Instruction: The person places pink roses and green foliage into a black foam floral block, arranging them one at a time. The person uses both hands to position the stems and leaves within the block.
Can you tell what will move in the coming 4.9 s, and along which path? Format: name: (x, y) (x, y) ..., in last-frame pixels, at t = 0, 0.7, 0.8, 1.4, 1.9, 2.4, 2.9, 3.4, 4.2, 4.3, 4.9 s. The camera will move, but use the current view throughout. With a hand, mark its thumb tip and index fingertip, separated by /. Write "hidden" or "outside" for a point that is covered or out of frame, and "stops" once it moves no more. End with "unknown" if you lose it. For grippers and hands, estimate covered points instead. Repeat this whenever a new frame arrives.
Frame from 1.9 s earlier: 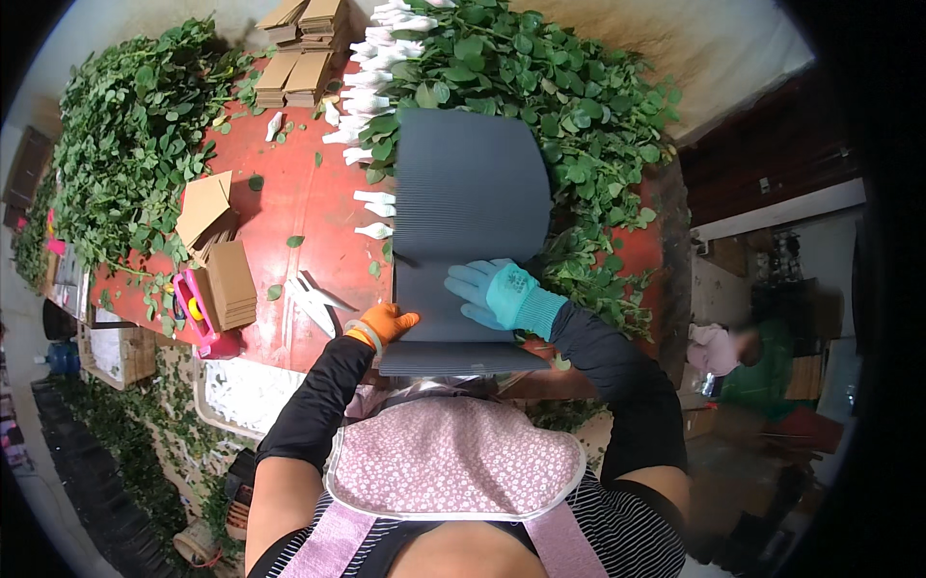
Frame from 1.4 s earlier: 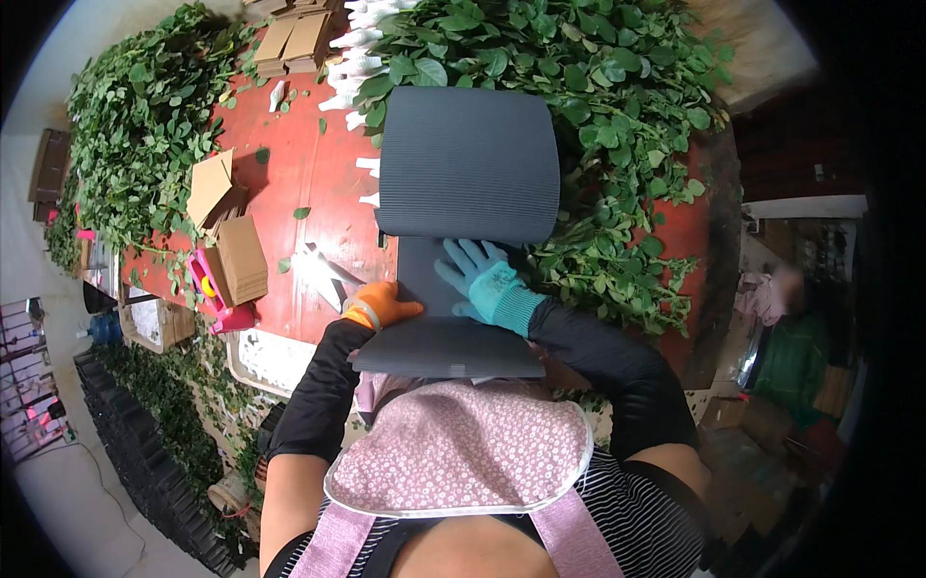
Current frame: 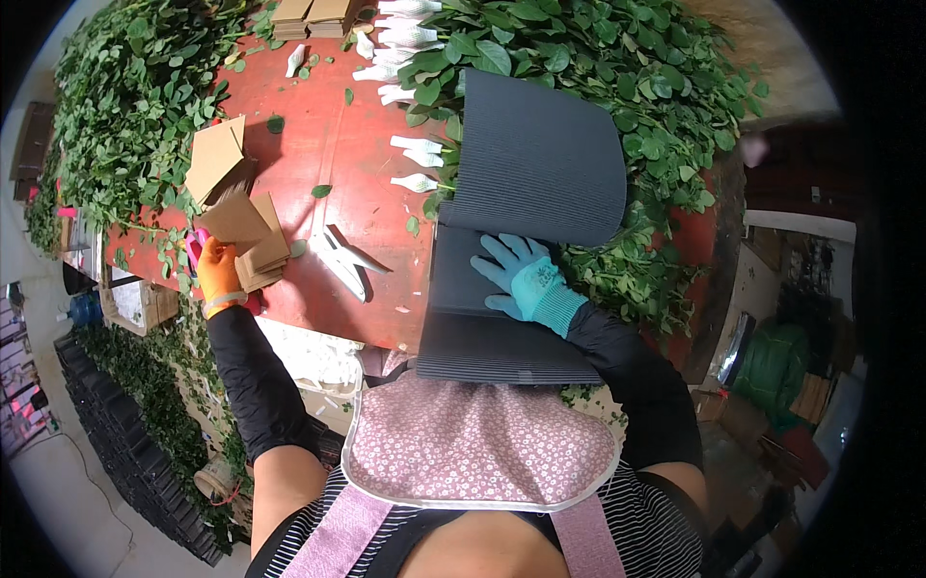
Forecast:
brown cardboard card: (236, 224) (488, 269) (487, 269) (480, 270) (465, 273) (468, 276) (462, 275) (471, 276) (468, 278) (469, 279) (476, 285)
left hand: (231, 245)/(229, 233) (466, 284)/(462, 282) (465, 283)/(459, 281) (441, 258)/(436, 244) (441, 260)/(425, 239) (450, 258)/(423, 220) (450, 258)/(423, 216) (460, 260)/(429, 224) (434, 257)/(423, 240) (426, 256)/(418, 243) (466, 277)/(476, 250)

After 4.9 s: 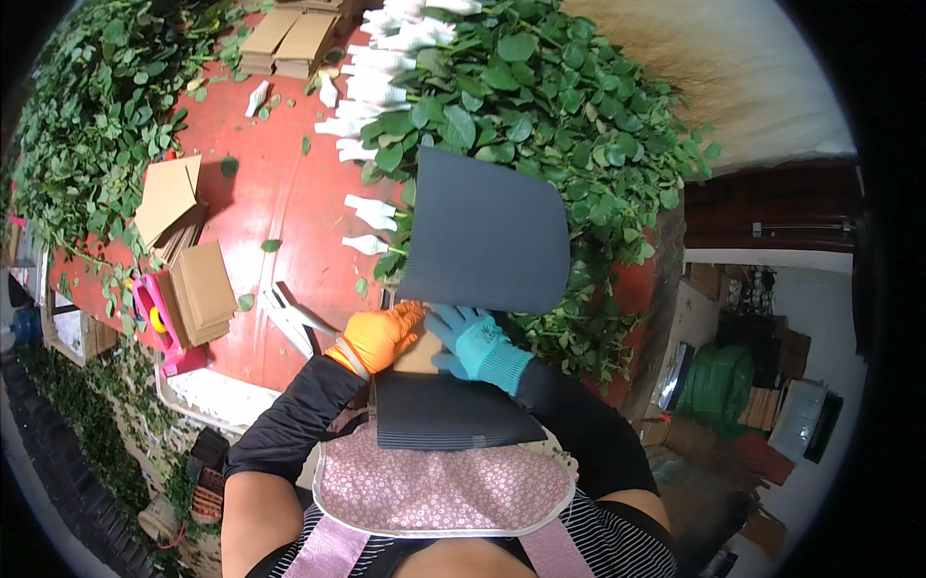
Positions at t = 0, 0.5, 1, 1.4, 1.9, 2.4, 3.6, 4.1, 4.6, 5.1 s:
black corrugated wrapping sheet: (466, 303) (466, 303) (466, 303) (466, 303) (466, 324) (440, 334) (451, 331) stops
single thin rose with net sleeve: hidden hidden hidden hidden hidden hidden (645, 150) (462, 375) (457, 364) (584, 443)
left hand: (412, 336)/(421, 310) (401, 337)/(414, 310) (383, 335)/(401, 309) (387, 336)/(405, 308) (385, 333)/(405, 307) (396, 335)/(411, 310) (391, 330)/(409, 306) (401, 353)/(415, 307) (403, 349)/(416, 306) (395, 335)/(414, 309)
right hand: (438, 359)/(433, 320) (617, 227)/(613, 207) (480, 276)/(471, 269) (490, 240)/(481, 233) (445, 271)/(427, 277) (447, 280)/(432, 284) (659, 214)/(659, 190) (528, 375)/(516, 363) (513, 370)/(506, 364) (600, 461)/(604, 456)

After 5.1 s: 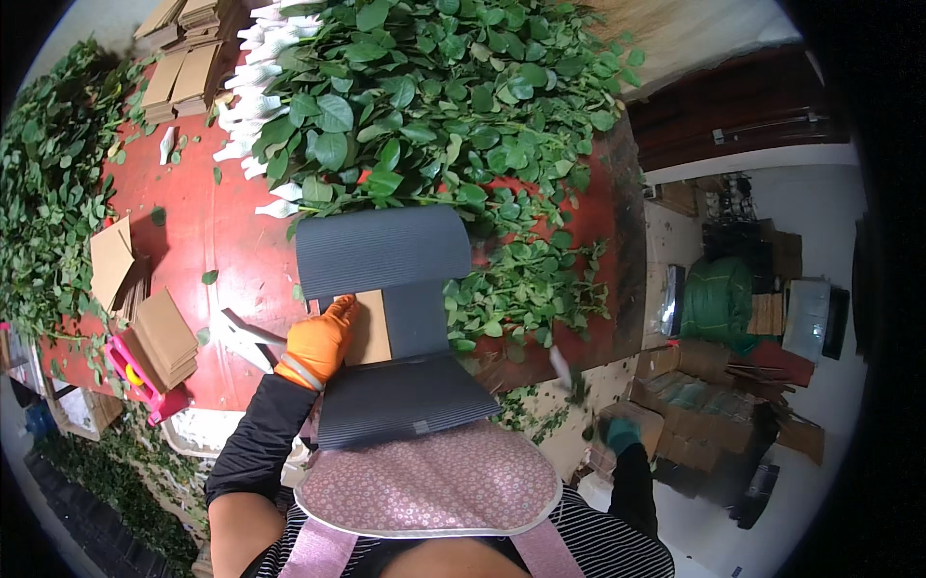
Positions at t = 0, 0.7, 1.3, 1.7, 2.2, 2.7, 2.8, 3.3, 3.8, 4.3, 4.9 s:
bunch of pink roses: hidden (386, 202) (354, 173) (445, 13) (355, 141) (653, 22) (453, 14) (450, 52) (363, 158) (464, 76) (548, 1)
left hand: (347, 331)/(360, 301) (351, 337)/(355, 306) (358, 331)/(360, 307) (354, 330)/(344, 320) (360, 334)/(349, 319) (366, 330)/(356, 317) (363, 326)/(353, 315) (373, 323)/(364, 312) (368, 322)/(361, 312) (370, 325)/(363, 302) (370, 327)/(364, 302)
right hand: (605, 414)/(609, 407) (409, 211)/(408, 201) (396, 177)/(394, 160) (467, 63)/(466, 42) (393, 150)/(393, 137) (586, 80)/(584, 47) (482, 87)/(481, 48) (500, 77)/(492, 60) (392, 158)/(385, 139) (518, 63)/(494, 62) (573, 63)/(567, 29)

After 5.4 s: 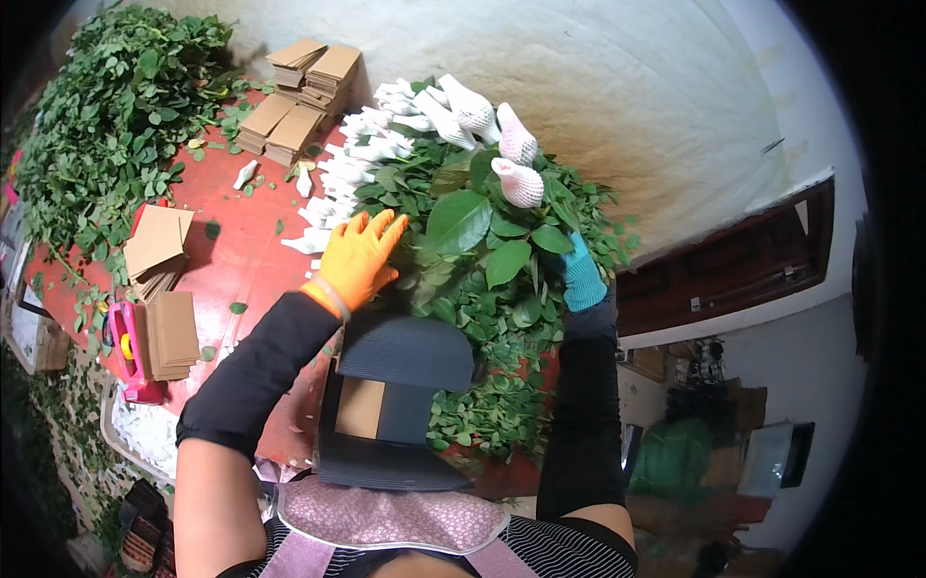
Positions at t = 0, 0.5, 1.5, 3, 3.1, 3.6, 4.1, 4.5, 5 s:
bunch of pink roses: (506, 210) (631, 218) (593, 365) (411, 426) (414, 422) (417, 415) (418, 420) (414, 431) (423, 419)
long-stemmed pink rose: (448, 238) (447, 245) (436, 224) (418, 237) stops
left hand: (387, 271)/(403, 220) (363, 243)/(370, 240) (344, 235)/(348, 226) (348, 423)/(361, 394) (354, 420)/(372, 389) (352, 406)/(361, 390) (354, 401)/(374, 384) stops
right hand: (546, 248)/(548, 216) (631, 255)/(624, 240) (648, 384)/(645, 367) (442, 439)/(436, 419) (448, 438)/(436, 414) (443, 411)/(450, 390) (436, 412)/(441, 390) (414, 382)/(406, 354) (432, 284)/(435, 276)

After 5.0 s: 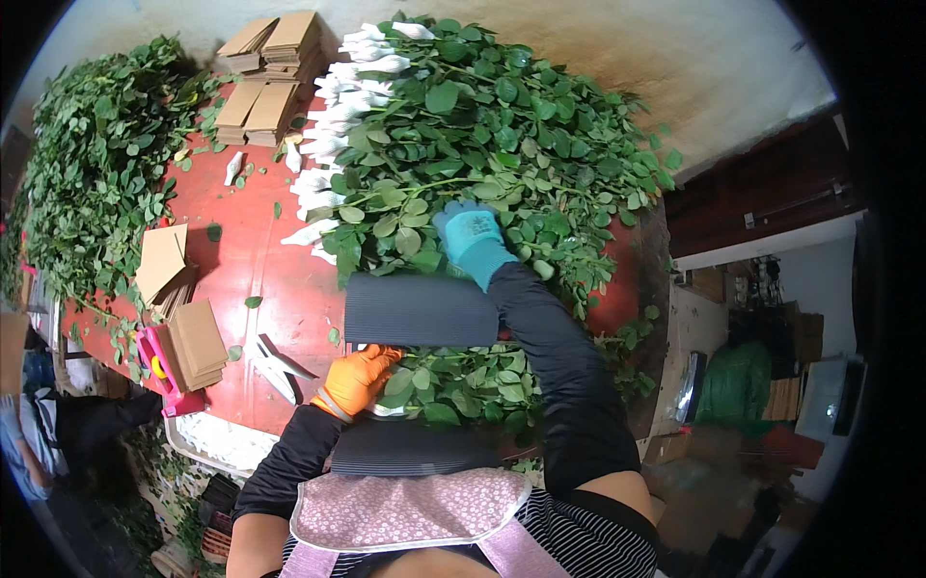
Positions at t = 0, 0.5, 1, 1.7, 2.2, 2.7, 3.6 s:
bunch of pink roses: (456, 384) (457, 384) (463, 382) (448, 389) (448, 388) (438, 393) (426, 393)
long-stemmed pink rose: (431, 188) (435, 219) (451, 234) (472, 367) (475, 356) (469, 362) (461, 361)
white foam net sleeves: hidden hidden hidden (397, 363) (397, 363) (394, 361) (316, 355)
left hand: (387, 374)/(399, 355) (384, 370)/(397, 351) (385, 369)/(397, 348) (376, 360)/(389, 338) (383, 367)/(387, 345) (372, 370)/(370, 362) (301, 339)/(309, 335)
right hand: (447, 234)/(449, 224) (484, 206)/(479, 200) (554, 271)/(544, 255) (456, 388)/(448, 359) (431, 357)/(437, 349) (433, 360)/(434, 350) (421, 362)/(423, 342)

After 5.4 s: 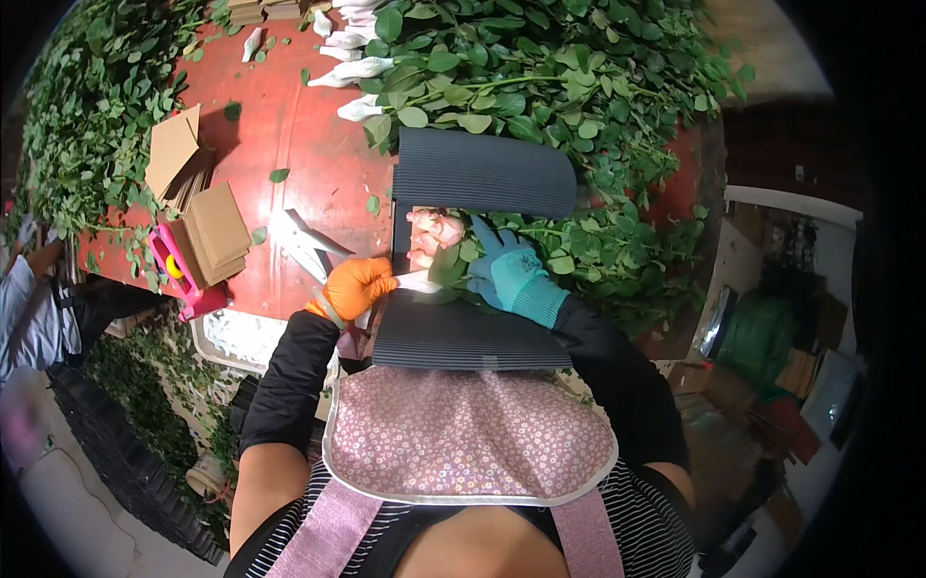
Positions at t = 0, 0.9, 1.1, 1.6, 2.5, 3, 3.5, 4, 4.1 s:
bunch of pink roses: (489, 263) (494, 261) (501, 257) (511, 255) (514, 253) (507, 259) (503, 259) (485, 268) (480, 269)
long-stemmed pink rose: (514, 228) (514, 228) (514, 228) (514, 228) (514, 228) (520, 237) (524, 276) (507, 279) (507, 279)
left hand: (389, 280)/(377, 282) (387, 286)/(419, 277) (414, 295)/(442, 286) (421, 301)/(440, 294) (421, 290)/(447, 282) (428, 279)/(450, 255) (418, 271)/(444, 257) (418, 271)/(440, 256) (425, 268)/(437, 250)
right hand: (478, 285)/(480, 274) (466, 293)/(461, 280) (471, 286)/(462, 270) (480, 274)/(486, 263) (472, 261)/(475, 244) (479, 261)/(481, 232) (482, 280)/(483, 271) (454, 244)/(443, 205) (452, 240)/(440, 203)

